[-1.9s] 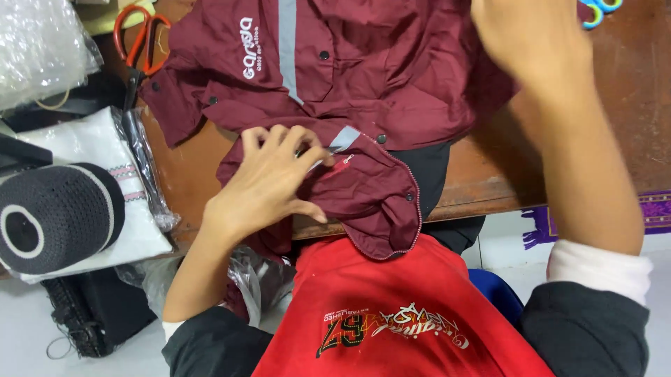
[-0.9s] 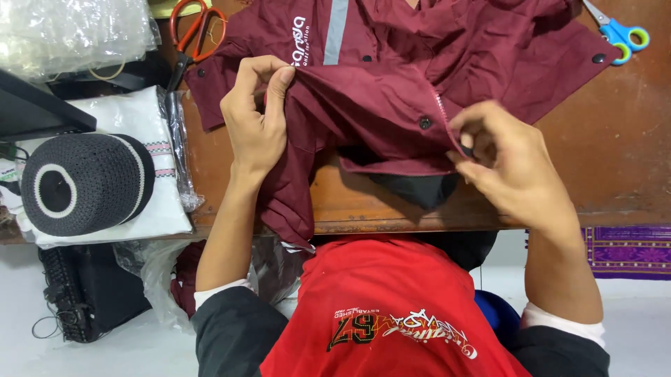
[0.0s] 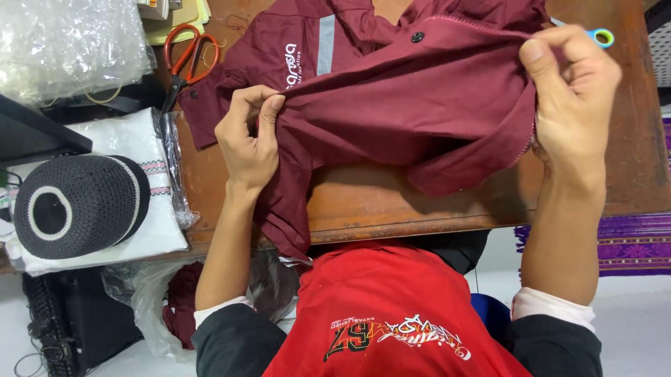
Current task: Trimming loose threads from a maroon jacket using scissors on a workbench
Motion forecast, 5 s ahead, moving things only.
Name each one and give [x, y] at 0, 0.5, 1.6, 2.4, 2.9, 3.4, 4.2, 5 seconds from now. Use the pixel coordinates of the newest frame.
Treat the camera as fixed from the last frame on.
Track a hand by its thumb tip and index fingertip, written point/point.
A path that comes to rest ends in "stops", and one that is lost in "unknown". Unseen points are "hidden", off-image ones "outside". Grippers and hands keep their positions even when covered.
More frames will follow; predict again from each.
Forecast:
maroon jacket: [372, 99] [355, 96] [383, 94] [383, 98] [384, 98] [383, 98] [387, 96] [385, 104]
left hand: [275, 97]/[275, 96] [263, 85]/[265, 92] [283, 92]/[278, 90] [397, 140]/[394, 138] [397, 133]/[403, 126] [418, 149]/[414, 148] [404, 120]/[401, 121] [248, 12]/[237, 15]
right hand: [527, 41]/[525, 50] [374, 222]/[422, 193] [570, 69]/[582, 52] [433, 148]/[437, 142] [436, 132]/[439, 143] [434, 133]/[436, 144] [435, 137]/[434, 144] [435, 143]/[441, 145]

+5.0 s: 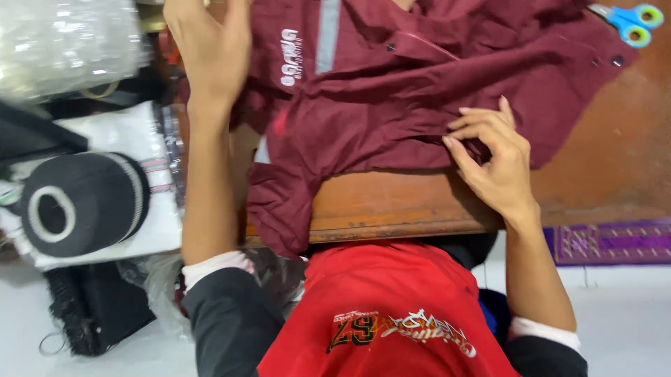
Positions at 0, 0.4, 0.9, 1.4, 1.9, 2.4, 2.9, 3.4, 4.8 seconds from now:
left hand: outside [432, 150]/[427, 143] [430, 155]/[432, 146] [448, 145]/[447, 142] [444, 142]/[445, 141] [422, 109]/[425, 114] outside/[254, 10] unknown
right hand: [448, 138]/[454, 141] [456, 131]/[458, 135] [457, 130]/[458, 133] [458, 131]/[459, 134] [459, 134]/[460, 130] [477, 139]/[476, 136] [477, 129]/[476, 132] [463, 135]/[469, 126] [461, 133]/[443, 153]

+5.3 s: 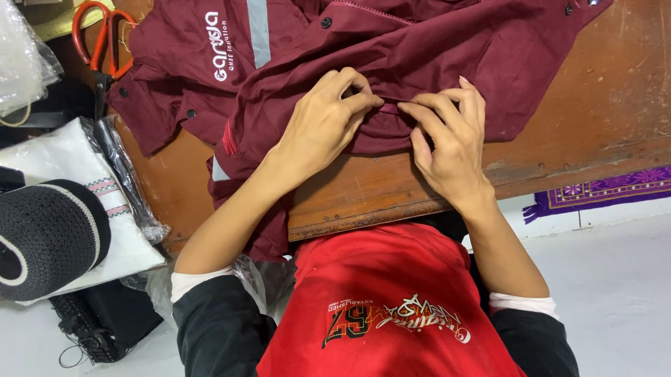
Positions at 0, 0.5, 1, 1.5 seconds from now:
left hand: [369, 107]/[380, 99] [381, 111]/[375, 111] [382, 104]/[379, 109] [381, 98]/[388, 100]

